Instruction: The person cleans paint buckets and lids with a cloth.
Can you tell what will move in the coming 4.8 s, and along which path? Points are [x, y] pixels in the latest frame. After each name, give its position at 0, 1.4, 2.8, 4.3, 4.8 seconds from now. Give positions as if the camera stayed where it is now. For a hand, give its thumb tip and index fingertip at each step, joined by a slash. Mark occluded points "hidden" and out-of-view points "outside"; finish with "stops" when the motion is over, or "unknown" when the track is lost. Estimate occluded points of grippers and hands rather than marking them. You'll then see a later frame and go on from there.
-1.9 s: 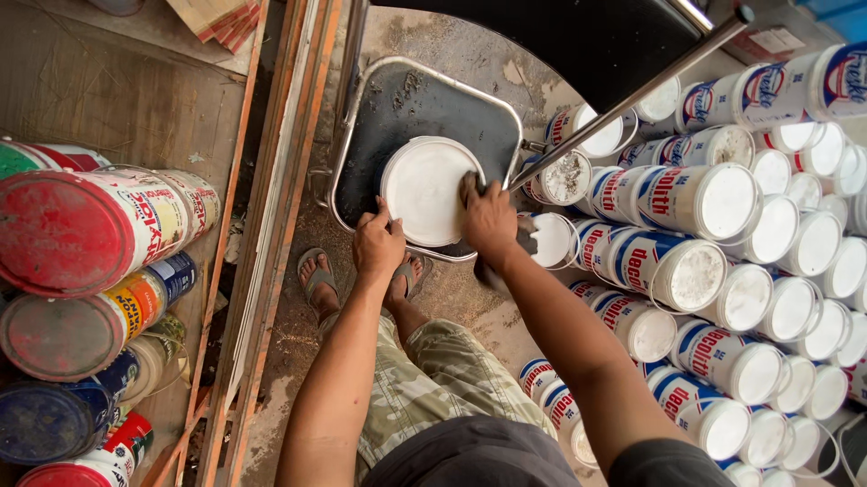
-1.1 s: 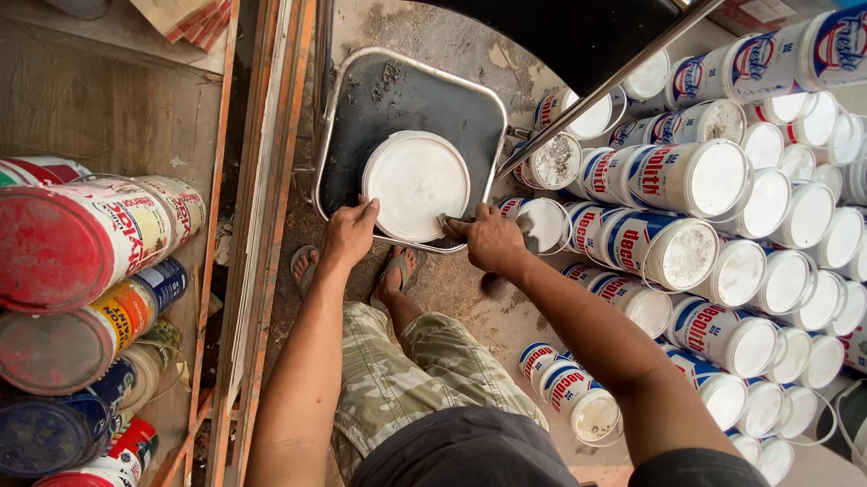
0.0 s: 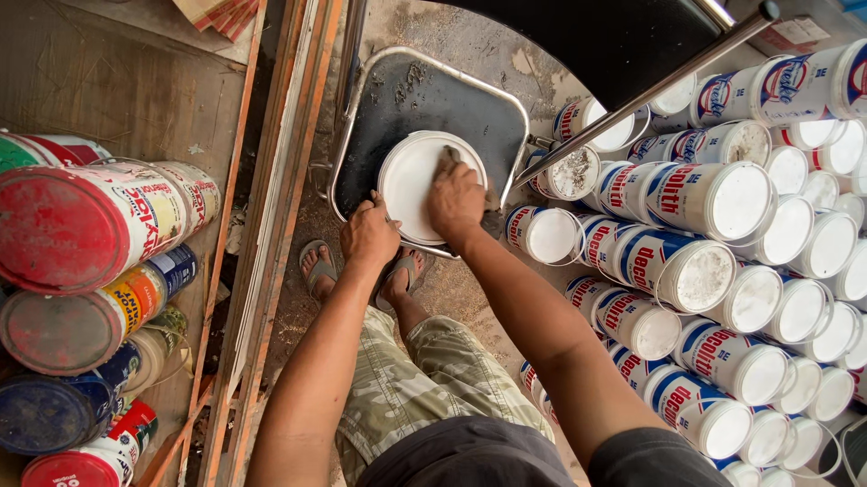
white Decolith paint bucket: [428, 188] [437, 189] [467, 213] [452, 191] [437, 167]
dark brown cloth: [461, 176] [471, 227] [468, 248] [447, 237] [472, 173]
left hand: [398, 228]/[377, 201] [411, 221]/[379, 207] [471, 275]/[464, 260] [412, 242]/[419, 225] [422, 209]/[411, 174]
right hand: [446, 194]/[454, 186] [468, 246]/[456, 228] [448, 284]/[453, 259] [450, 235]/[483, 249] [458, 173]/[464, 164]

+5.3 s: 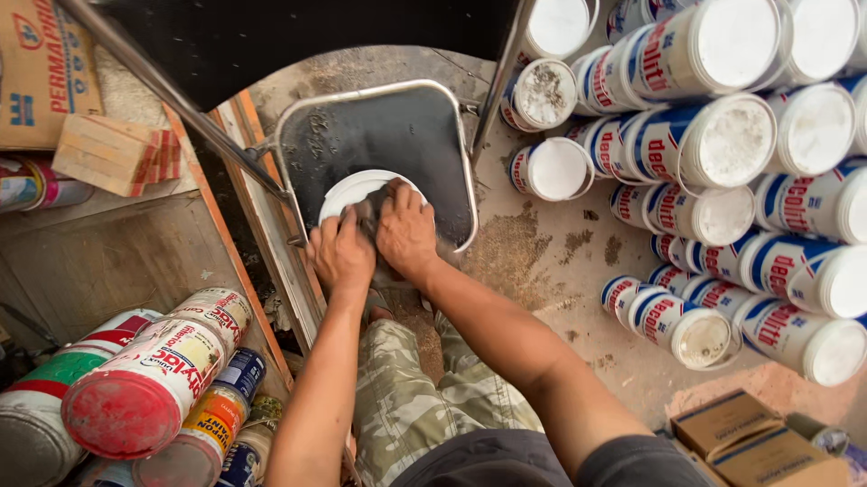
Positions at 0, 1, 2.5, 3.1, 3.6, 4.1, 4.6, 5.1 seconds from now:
dark brown cloth: [379, 216] [368, 226] [431, 207] [402, 265] [341, 225] [384, 210] [340, 232] [392, 206]
left hand: [353, 232]/[355, 217] [348, 258]/[342, 246] [434, 264]/[426, 263] [385, 281]/[383, 281] [364, 271]/[339, 239] [404, 258]/[403, 218] [387, 270]/[341, 246] [411, 263]/[412, 212]
right hand: [385, 222]/[394, 216] [368, 228]/[365, 220] [413, 218]/[425, 219] [409, 276]/[418, 274] [367, 221]/[368, 219] [423, 254]/[431, 237] [354, 232]/[347, 229] [408, 257]/[427, 253]

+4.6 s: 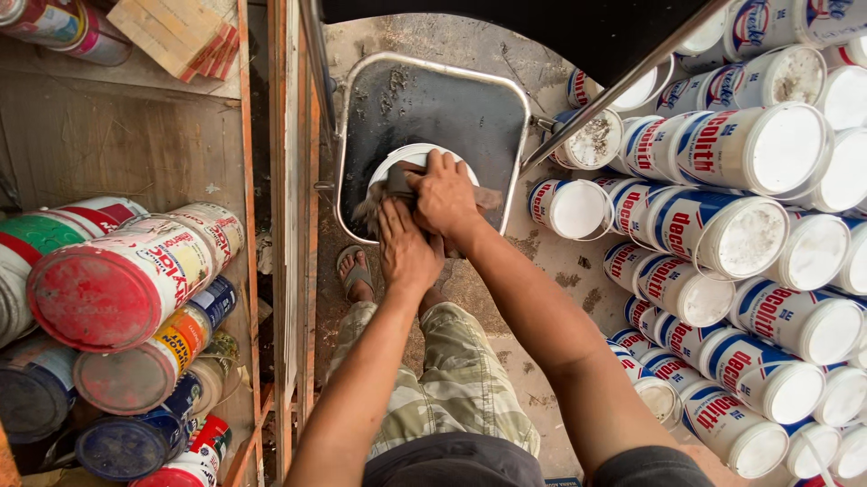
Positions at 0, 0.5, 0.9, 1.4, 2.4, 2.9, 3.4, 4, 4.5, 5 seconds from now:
white Decolith paint bucket: [421, 189] [442, 194] [440, 200] [437, 204] [428, 196] [437, 200] [435, 200] [487, 216] [490, 218] [465, 197]
dark brown cloth: [404, 192] [462, 185] [404, 210] [442, 258] [418, 217] [496, 223] [461, 176] [490, 304] [497, 260] [492, 207]
left hand: [436, 244]/[399, 206] [465, 246]/[479, 198] [403, 250]/[417, 206] [451, 308]/[452, 260] [420, 259]/[402, 230] [498, 269]/[483, 236] [452, 221]/[430, 183] [519, 246]/[519, 185] [524, 223]/[505, 180] [469, 215]/[466, 179]
right hand: [418, 197]/[408, 192] [457, 239]/[472, 242] [403, 239]/[403, 247] [456, 284]/[461, 273] [437, 234]/[438, 220] [515, 234]/[521, 221] [447, 212]/[472, 179] [487, 321]/[484, 303] [484, 277]/[490, 264] [485, 218]/[467, 219]

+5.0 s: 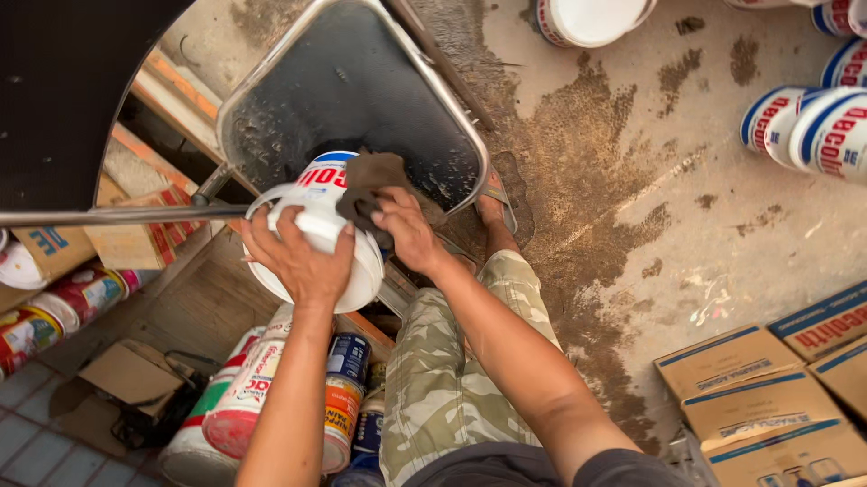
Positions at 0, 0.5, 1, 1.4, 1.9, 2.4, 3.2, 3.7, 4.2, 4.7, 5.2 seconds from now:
white Decolith paint bucket: [322, 227] [296, 252] [294, 265] [302, 278] [313, 263] [299, 281] [287, 289] [274, 285] [267, 287] [267, 282] [283, 287]
dark brown cloth: [379, 189] [332, 185] [289, 217] [313, 224] [270, 278] [302, 182] [331, 224] [316, 278] [307, 202] [311, 221] [271, 272]
left hand: [350, 234]/[299, 215] [334, 287]/[276, 270] [366, 310]/[281, 272] [378, 330]/[306, 292] [396, 320]/[328, 290] [384, 326]/[307, 298] [361, 343]/[278, 325] [328, 320]/[271, 321] [344, 332]/[258, 324] [344, 329]/[262, 313] [360, 322]/[288, 315]
right hand: [374, 216]/[369, 224] [318, 212]/[314, 203] [291, 261]/[295, 256] [317, 236]/[322, 239] [262, 307]/[284, 291] [281, 196]/[302, 194] [353, 262]/[353, 243] [326, 313]/[327, 294] [313, 224]/[328, 220] [308, 244]/[329, 235] [269, 280]/[288, 273]

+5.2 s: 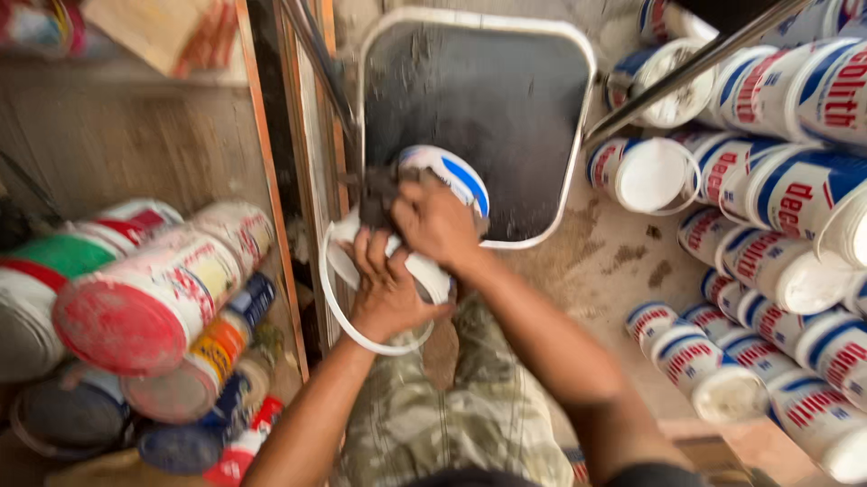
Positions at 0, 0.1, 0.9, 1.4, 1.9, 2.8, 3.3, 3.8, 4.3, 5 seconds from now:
white Decolith paint bucket: [410, 226] [406, 238] [398, 221] [399, 222] [380, 233] [368, 242] [368, 239] [344, 251] stops
dark brown cloth: [396, 200] [433, 154] [509, 223] [537, 267] [463, 222] [511, 271] [439, 226] [397, 204] [391, 206] [367, 221]
left hand: [455, 305]/[410, 257] [455, 306]/[416, 257] [424, 312]/[371, 261] [433, 305]/[379, 252] [377, 253]/[367, 257] [359, 244]/[349, 217] [351, 239]/[330, 205] [336, 255]/[316, 221] [332, 251]/[320, 216] [345, 254]/[330, 226]
right hand: [394, 208]/[405, 213] [406, 159]/[425, 166] [519, 246]/[514, 238] [507, 334]/[516, 335] [432, 255]/[451, 256] [458, 297]/[483, 270] [428, 291]/[429, 259] [328, 188]/[344, 186] [366, 244]/[380, 230] [358, 247]/[363, 202]

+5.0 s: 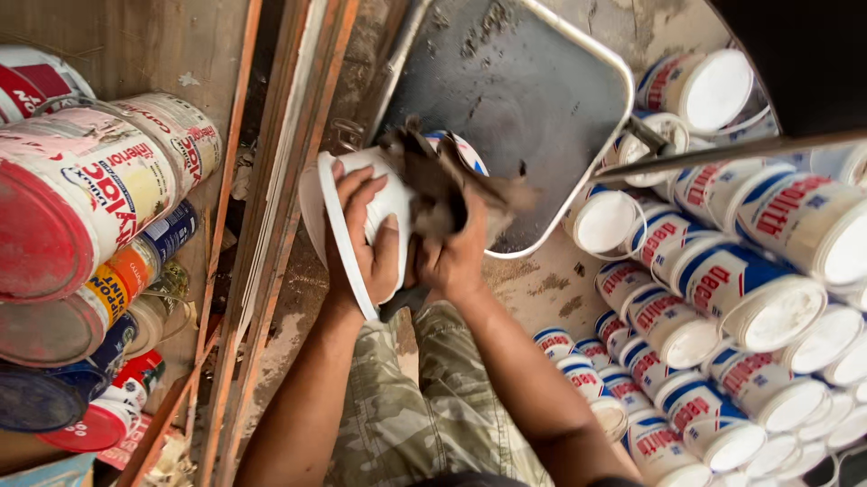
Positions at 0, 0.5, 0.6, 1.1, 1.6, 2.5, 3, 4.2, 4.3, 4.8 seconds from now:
white Decolith paint bucket: [386, 216] [402, 200] [401, 195] [425, 200] [410, 199] [417, 208] [400, 209] [409, 209] [407, 207] [400, 210]
dark brown cloth: [444, 196] [486, 158] [489, 165] [491, 256] [483, 191] [523, 170] [488, 178] [427, 225] [424, 210] [461, 151]
left hand: [394, 223]/[388, 185] [379, 207]/[377, 203] [387, 206]/[382, 204] [401, 189]/[399, 184] [398, 186]/[399, 185] [391, 184]/[391, 185] [372, 186]/[373, 184] [360, 205]/[363, 193] [358, 196]/[352, 152] [376, 218]/[368, 168]
right hand: [427, 223]/[443, 172] [468, 187]/[450, 193] [483, 185]/[476, 166] [482, 314]/[512, 285] [420, 249]/[417, 203] [469, 210]/[470, 189] [485, 190]/[486, 186] [407, 288]/[393, 254] [409, 264]/[395, 221] [410, 122]/[395, 131]

